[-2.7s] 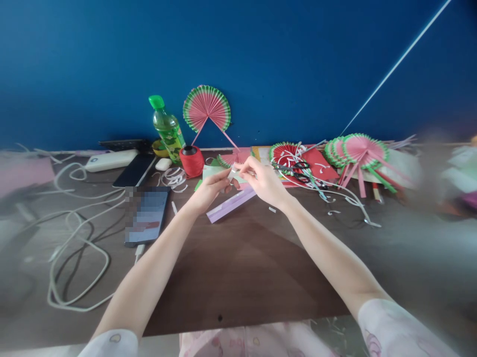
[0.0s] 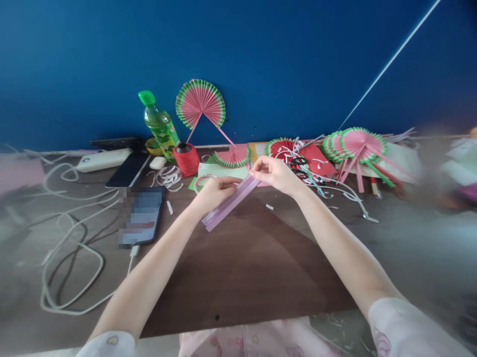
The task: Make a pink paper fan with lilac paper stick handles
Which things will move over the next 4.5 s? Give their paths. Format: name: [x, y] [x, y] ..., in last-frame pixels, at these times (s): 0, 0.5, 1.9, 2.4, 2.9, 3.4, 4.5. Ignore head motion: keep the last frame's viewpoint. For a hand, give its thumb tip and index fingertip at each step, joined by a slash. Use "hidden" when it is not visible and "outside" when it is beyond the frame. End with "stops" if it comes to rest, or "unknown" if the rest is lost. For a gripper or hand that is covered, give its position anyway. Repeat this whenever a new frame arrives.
right hand: [249, 175]/[255, 174] [248, 174]/[256, 174] [245, 176]/[250, 175] [245, 172]/[251, 164] [242, 181]/[245, 185] [245, 177]/[248, 185] [239, 178]/[239, 185]

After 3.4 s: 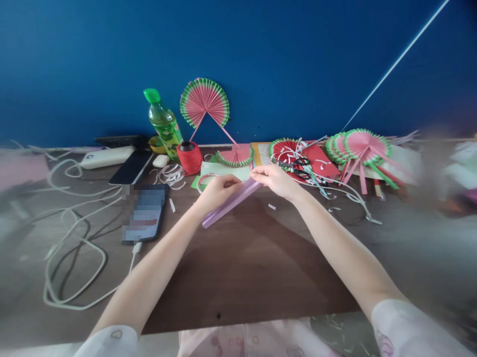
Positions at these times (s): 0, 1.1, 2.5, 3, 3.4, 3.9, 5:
lilac paper strip: [233, 200] [227, 201] [229, 194] [233, 192] [236, 191] [234, 192] [247, 180]
white tape backing strip: hidden [253, 180] [275, 157] hidden hidden hidden hidden
left hand: [243, 185]/[242, 189] [240, 181]/[244, 182] [236, 181]/[237, 183] [239, 185]/[238, 189] [235, 189]/[234, 188] [237, 185]/[235, 189] [246, 185]/[252, 180]
right hand: [249, 175]/[252, 184] [243, 177]/[242, 184] [283, 152]/[279, 158] [254, 171]/[252, 176] [255, 177]/[254, 178] [247, 174]/[244, 178] [246, 177]/[242, 184]

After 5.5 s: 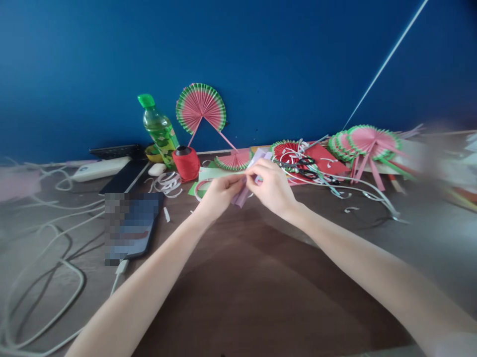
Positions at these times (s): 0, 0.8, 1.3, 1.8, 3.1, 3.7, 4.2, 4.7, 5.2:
lilac paper strip: [248, 180] [246, 179] [254, 183] [264, 200] [265, 207] [267, 208] [266, 208] [269, 192] [258, 209]
white tape backing strip: [255, 178] [288, 154] [283, 155] hidden hidden hidden hidden hidden hidden
left hand: [248, 182]/[254, 179] [232, 187]/[232, 185] [237, 184]/[237, 186] [241, 189]/[239, 193] [238, 189]/[240, 192] [239, 191]/[242, 194] [238, 191]/[241, 193] [209, 181]/[208, 186] [217, 178]/[219, 179]
right hand: [251, 176]/[247, 184] [301, 143]/[296, 149] [290, 151]/[282, 150] [272, 163]/[268, 166] [249, 189]/[244, 194] [250, 190]/[249, 199] [250, 189]/[245, 196] [262, 184]/[256, 187] [252, 202]/[245, 205]

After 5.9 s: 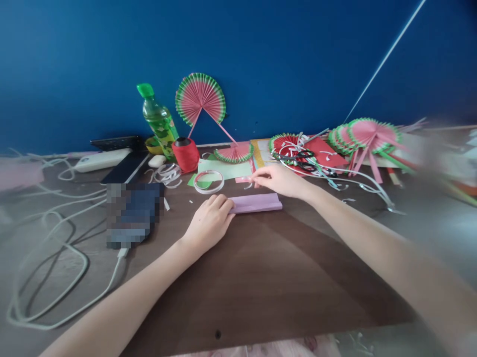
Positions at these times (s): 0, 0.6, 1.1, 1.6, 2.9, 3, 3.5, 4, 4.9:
lilac paper strip: [249, 203] [242, 200] [243, 204] [244, 208] [244, 211] [244, 211] [245, 214] [244, 209] [243, 208]
left hand: [232, 213]/[232, 212] [233, 212]/[232, 212] [238, 218]/[232, 222] [240, 224]/[233, 225] [238, 227]/[237, 228] [239, 226]/[238, 230] [242, 230]/[237, 232] [239, 222]/[234, 230] [236, 221]/[232, 227]
right hand: [254, 180]/[251, 187] [257, 206]/[256, 206] [254, 219]/[258, 216] [252, 221]/[258, 221] [258, 227]/[260, 226] [258, 227]/[260, 225] [257, 228]/[264, 230] [254, 222]/[261, 224] [254, 222]/[263, 223]

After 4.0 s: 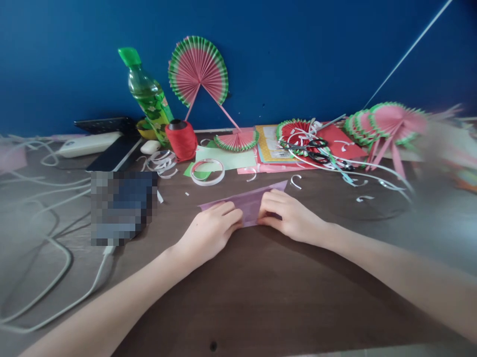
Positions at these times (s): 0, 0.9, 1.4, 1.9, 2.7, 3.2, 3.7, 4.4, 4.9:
left hand: [239, 220]/[234, 228] [236, 218]/[231, 225] [234, 217]/[235, 224] [238, 219]/[232, 223] [232, 213]/[229, 222] [233, 213]/[227, 221] [231, 212]/[228, 220] [226, 213]/[229, 221] [226, 212]/[226, 219]
right hand: [257, 220]/[264, 223] [257, 220]/[267, 222] [259, 217]/[267, 220] [260, 216]/[269, 221] [259, 210]/[265, 211] [259, 215]/[267, 217] [261, 209]/[266, 211] stops

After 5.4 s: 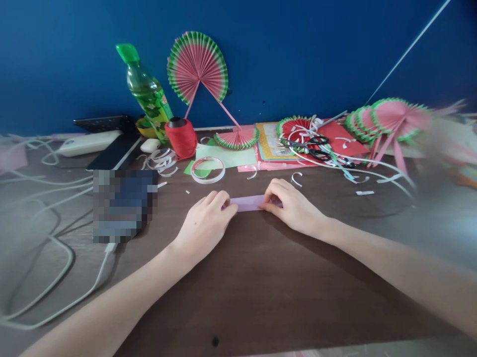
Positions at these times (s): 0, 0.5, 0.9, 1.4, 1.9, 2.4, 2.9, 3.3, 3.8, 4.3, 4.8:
lilac paper strip: [247, 203] [247, 204] [249, 205] [248, 206] [247, 206] [248, 205] [248, 205] [248, 205] [246, 205] [249, 203] [237, 189]
left hand: [229, 209]/[228, 217] [227, 208]/[228, 214] [228, 210]/[229, 215] [228, 208]/[227, 214] [224, 208]/[227, 212] [239, 226]/[246, 205] [240, 226]/[246, 203] [241, 227]/[247, 203] [240, 228]/[244, 204] [233, 216]/[240, 199] [205, 186]/[210, 184]
right hand: [261, 204]/[269, 206] [258, 202]/[269, 208] [261, 200]/[273, 209] [261, 201]/[273, 208] [261, 203]/[271, 205] [265, 201]/[260, 203] [269, 220]/[257, 209] [280, 212]/[280, 221] [286, 207]/[288, 217] [279, 201]/[282, 207] [271, 187]/[268, 192]

